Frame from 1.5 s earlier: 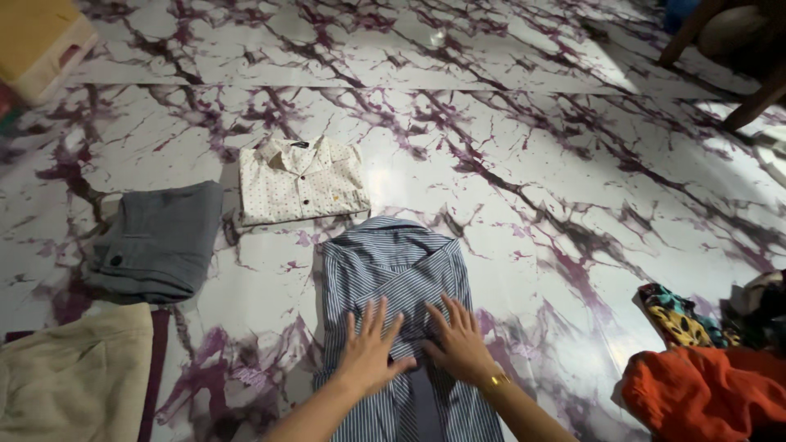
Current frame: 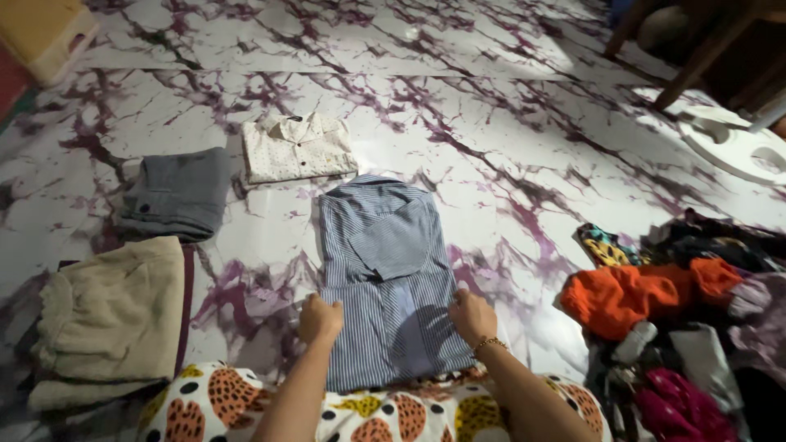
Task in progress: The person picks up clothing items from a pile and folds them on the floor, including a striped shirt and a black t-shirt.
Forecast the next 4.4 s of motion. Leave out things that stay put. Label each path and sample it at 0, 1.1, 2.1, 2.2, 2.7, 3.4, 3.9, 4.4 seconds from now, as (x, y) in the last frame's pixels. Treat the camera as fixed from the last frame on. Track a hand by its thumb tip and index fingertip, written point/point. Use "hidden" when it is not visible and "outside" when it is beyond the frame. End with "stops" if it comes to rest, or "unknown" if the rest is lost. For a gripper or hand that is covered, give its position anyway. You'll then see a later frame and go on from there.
blue striped button-up shirt: (387, 285) (390, 284) (409, 302) (401, 299) (395, 302) (399, 321) stops
left hand: (338, 302)/(317, 302) (379, 337)/(359, 332) (341, 245)/(345, 252) (328, 255)/(322, 263) (351, 331)/(331, 332) (348, 343)/(338, 364) (364, 344)/(349, 306) (425, 388)/(421, 347)
right hand: (453, 305)/(457, 296) (425, 361)/(426, 351) (478, 233)/(467, 234) (479, 226)/(470, 235) (450, 309)/(459, 318) (462, 329)/(469, 343) (459, 339)/(477, 319) (459, 318)/(457, 319)

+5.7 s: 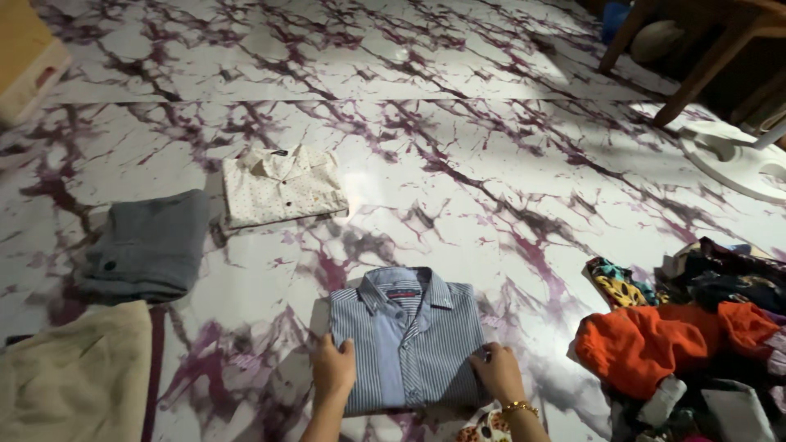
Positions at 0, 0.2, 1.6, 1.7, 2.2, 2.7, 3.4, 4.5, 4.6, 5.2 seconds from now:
blue striped button-up shirt: (405, 341) (408, 335) (413, 342) (417, 342) stops
left hand: (350, 340)/(332, 338) (345, 354)/(332, 346) (395, 348)/(372, 315) (394, 345)/(374, 313) (335, 353)/(332, 348) (345, 359)/(338, 366) (423, 380)/(405, 339) (354, 370)/(347, 378) (355, 371)/(347, 379) (352, 367)/(352, 361)
right hand: (472, 356)/(488, 347) (475, 346)/(484, 345) (432, 352)/(449, 319) (440, 350)/(454, 317) (481, 356)/(498, 356) (484, 350)/(485, 357) (435, 362)/(455, 329) (508, 378)/(517, 379) (505, 377)/(512, 384) (487, 361)/(500, 360)

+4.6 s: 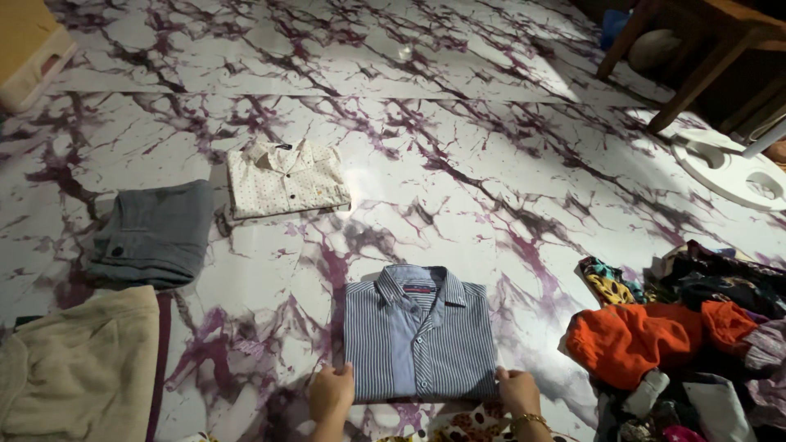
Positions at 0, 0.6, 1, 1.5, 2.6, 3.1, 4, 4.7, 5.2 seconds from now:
blue striped button-up shirt: (418, 335) (413, 335) (418, 332) (415, 335) (280, 173) (282, 173) (284, 166) stops
left hand: (349, 365)/(340, 373) (345, 361)/(345, 356) (352, 351)/(345, 358) (362, 355)/(333, 346) (236, 198)/(214, 189) (235, 209)/(214, 194) (317, 239)/(316, 207) (378, 318)/(371, 290) (484, 375)/(476, 339)
right hand: (495, 374)/(500, 381) (477, 358)/(490, 357) (489, 350)/(495, 352) (469, 357)/(501, 350) (346, 190)/(350, 177) (355, 206)/(352, 202) (343, 237)/(348, 205) (490, 365)/(490, 353) outside

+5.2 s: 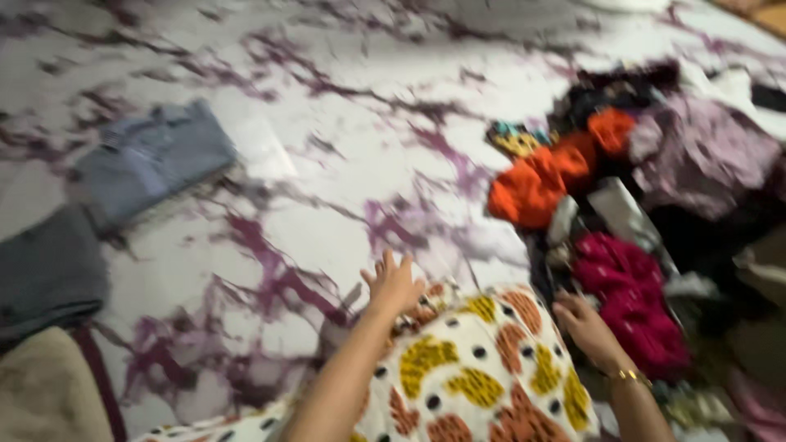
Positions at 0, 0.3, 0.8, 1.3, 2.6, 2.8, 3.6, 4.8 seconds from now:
magenta garment with small stars: (629, 301) (629, 301) (629, 301) (629, 301) (534, 292) (547, 298) (622, 386) (622, 386)
white garment with black print: (626, 217) (626, 217) (626, 217) (626, 217) (626, 217) (626, 217) (600, 226) (617, 256)
gray-blue dotted garment: hidden hidden (634, 357) (634, 357) (594, 303) (562, 282) (603, 276) (581, 297)
left hand: (422, 283)/(407, 256) (492, 278)/(484, 256) (596, 304)/(595, 279) (622, 352)/(658, 314) (563, 318)/(559, 297) (591, 325)/(594, 309) (586, 292)/(576, 286) (582, 281)/(574, 269)
right hand: (557, 307)/(555, 298) (602, 341)/(603, 331) (648, 391)/(675, 383) (634, 396)/(670, 390) (680, 297)/(681, 288) (697, 274)/(764, 246) (594, 265)/(613, 259) (567, 314)/(564, 306)

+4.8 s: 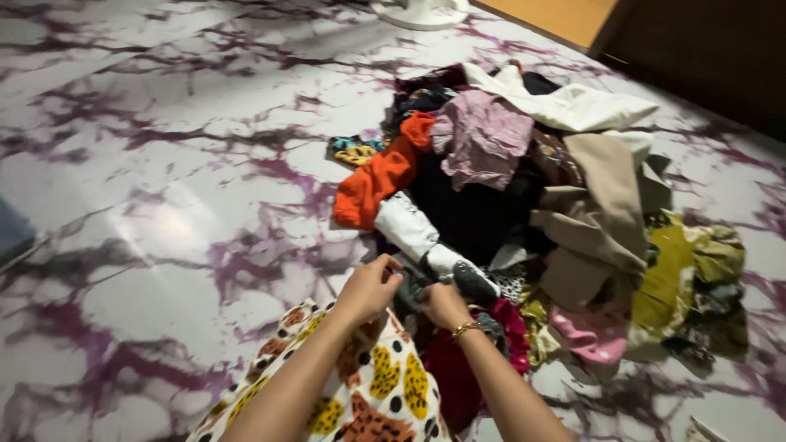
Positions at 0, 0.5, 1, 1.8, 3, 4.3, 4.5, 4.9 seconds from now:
black pants with small logo: hidden hidden hidden hidden (468, 159) (526, 154) (443, 159) (371, 174)
black t-shirt with white lettering: (473, 219) (473, 219) (446, 210) (430, 235) (481, 245) stops
lilac floral garment: (483, 139) (483, 139) (483, 139) (483, 139) (457, 276) hidden hidden hidden
white garment with black print: (424, 246) (436, 229) (399, 253) stops
left hand: (400, 276)/(396, 266) (444, 268)/(440, 256) (443, 255)/(429, 250) (415, 259)/(408, 276) (518, 338)/(528, 323) (522, 215)/(487, 178) (450, 183)/(452, 177) (324, 180)/(332, 170)
right hand: (422, 304)/(419, 298) (495, 211)/(517, 179) (458, 253)/(463, 247) (475, 198)/(495, 161) (505, 190)/(507, 184) (595, 121)/(587, 123) (436, 162)/(435, 162) (356, 194)/(365, 156)

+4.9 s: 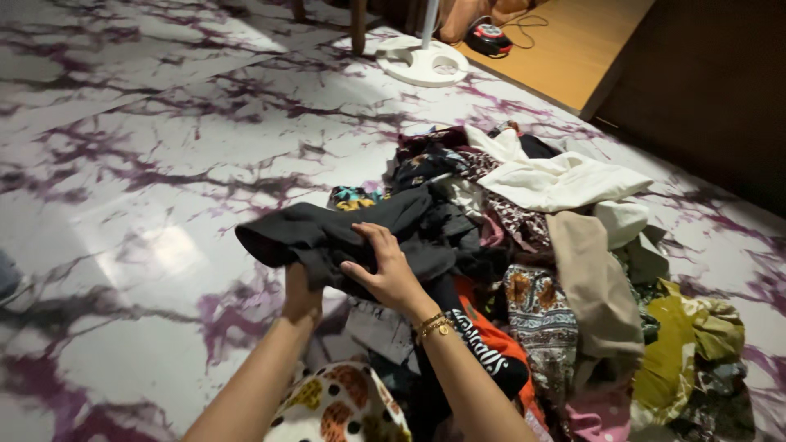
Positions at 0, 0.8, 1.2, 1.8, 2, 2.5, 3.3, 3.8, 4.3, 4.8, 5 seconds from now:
black pants with small logo: (362, 239) (117, 356) (125, 399) (119, 402) (133, 406) (151, 386) (126, 395) (106, 400) (75, 439) outside (11, 425)
black t-shirt with white lettering: (473, 344) (473, 344) (473, 344) (499, 330) (607, 285) (631, 341) (551, 372) stops
orange garment: (497, 344) (497, 344) (497, 344) (436, 267) (497, 293) (520, 272) stops
left hand: (312, 245)/(323, 233) outside (186, 423)/(175, 414) (307, 365)/(290, 352) (337, 348)/(322, 338) (329, 354)/(317, 344) (211, 406)/(202, 390) (190, 379)/(177, 369) (166, 377)/(152, 348) (136, 413)/(131, 409) outside
right hand: (345, 268)/(356, 227) (185, 374)/(182, 336) (263, 382)/(260, 358) (538, 253)/(541, 232) (684, 221)/(700, 201) (532, 313)/(560, 297) (232, 419)/(246, 388) (230, 370)/(250, 350) outside/(150, 423) outside (141, 388)/(143, 368)

